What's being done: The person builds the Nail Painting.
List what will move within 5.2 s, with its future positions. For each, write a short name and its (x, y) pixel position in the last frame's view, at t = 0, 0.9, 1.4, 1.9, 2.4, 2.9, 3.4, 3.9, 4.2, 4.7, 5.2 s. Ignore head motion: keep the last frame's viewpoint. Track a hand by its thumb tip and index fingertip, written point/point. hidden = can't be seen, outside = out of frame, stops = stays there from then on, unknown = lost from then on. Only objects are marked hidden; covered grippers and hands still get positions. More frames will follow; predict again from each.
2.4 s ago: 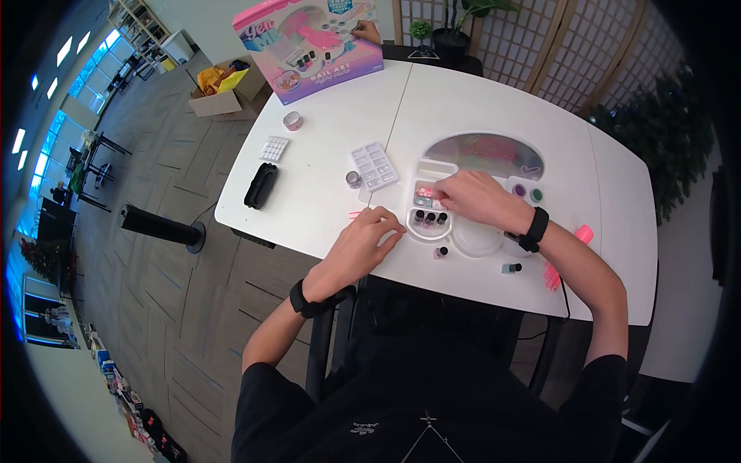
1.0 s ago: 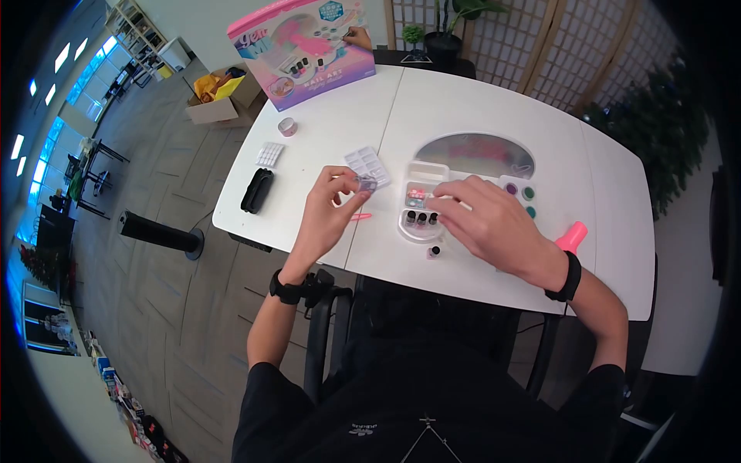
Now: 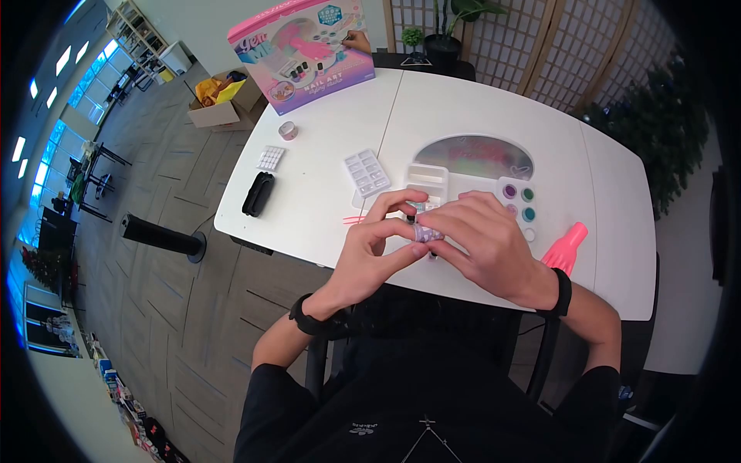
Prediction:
small clear box of purple beads: (427, 233) (436, 248) (427, 243) (437, 240) (440, 247) (442, 247) (437, 241) (444, 202) (437, 184) (430, 194) (432, 197)
left hand: (425, 256)/(429, 247) (430, 273)/(442, 250) (427, 254)/(428, 250) (434, 262)/(441, 249) (437, 270)/(437, 254) (435, 263)/(435, 254) (433, 242)/(441, 247) (433, 205)/(449, 215) (425, 184)/(429, 185) (420, 199)/(422, 193) (426, 201)/(427, 194)
right hand: (427, 246)/(427, 222) (439, 221)/(424, 261) (443, 261)/(438, 238) (444, 250)/(445, 229) (448, 242)/(437, 247) (448, 230)/(429, 256) (443, 262)/(442, 239) (454, 218)/(456, 196) (445, 195)/(450, 185) (440, 201)/(445, 195) (442, 204)/(446, 197)

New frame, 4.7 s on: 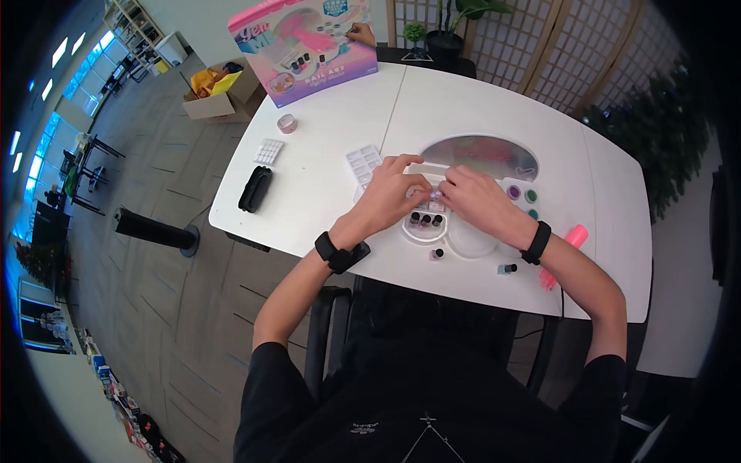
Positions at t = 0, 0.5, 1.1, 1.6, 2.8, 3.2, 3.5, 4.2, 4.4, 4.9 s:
clear plastic lid: hidden hidden hidden (359, 197) (360, 205) (373, 192) (429, 194) stops
left hand: (425, 198)/(427, 191) (430, 200)/(432, 193) (423, 192)/(422, 189) (360, 206)/(366, 196) (341, 214)/(350, 169) (377, 206)/(380, 156) (417, 206)/(424, 155) (413, 215)/(425, 158) (411, 212)/(425, 160) (343, 227)/(344, 215)
right hand: (445, 201)/(450, 194) (447, 204)/(451, 196) (449, 209)/(443, 206) (450, 206)/(440, 201) (468, 206)/(458, 201) (460, 207)/(458, 187) (451, 213)/(456, 181) (450, 216)/(453, 187) (450, 216)/(450, 188) (457, 203)/(457, 179)

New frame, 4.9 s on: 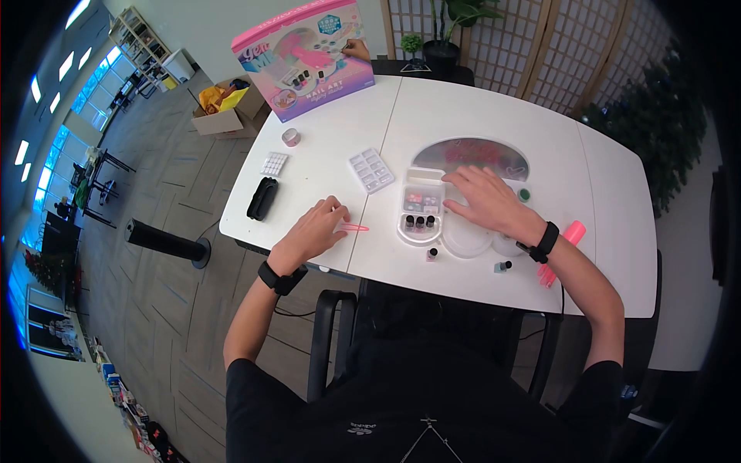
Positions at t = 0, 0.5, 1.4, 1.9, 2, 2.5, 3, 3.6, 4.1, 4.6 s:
pink tweezers: (354, 227) (399, 193) (422, 171) (423, 176) (424, 176) (426, 179) (426, 179) (426, 179) (426, 179) hidden
white compartment tray of fake nails: (372, 170) (372, 170) (372, 170) (372, 170) (372, 170) (372, 170) (370, 167) (387, 148) (420, 157) (426, 165)
left hand: (343, 231)/(345, 220) (384, 196)/(383, 193) (408, 174)/(405, 171) (415, 177)/(409, 151) (417, 179)/(410, 151) (418, 178)/(411, 154) (374, 191)/(357, 145) (379, 152)/(373, 126) (414, 157)/(409, 138) (419, 160)/(415, 140)
right hand: (449, 204)/(448, 181) (438, 196)/(437, 185) (441, 175)/(448, 171) (442, 177)/(440, 171) (441, 177)/(440, 170) (443, 176)/(446, 172) (452, 175)/(459, 174) (455, 189)/(454, 187) (452, 210)/(444, 201) (454, 212)/(444, 201)

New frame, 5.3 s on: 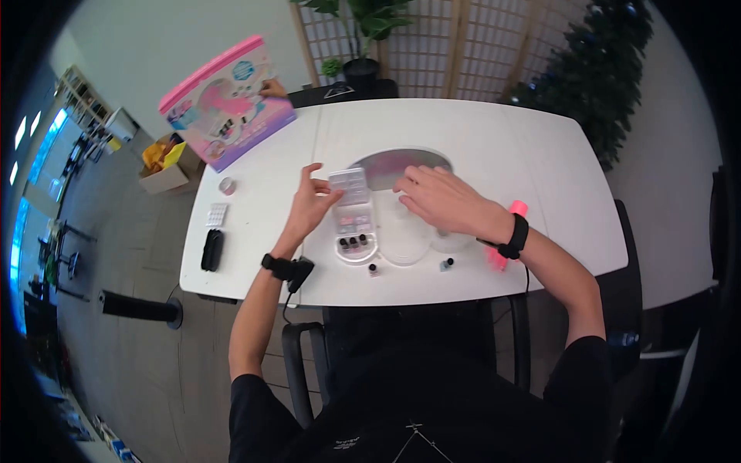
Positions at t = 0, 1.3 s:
pink practice hand: (507, 234) (408, 217)
left hand: (341, 192)/(320, 166) (402, 200)/(397, 197)

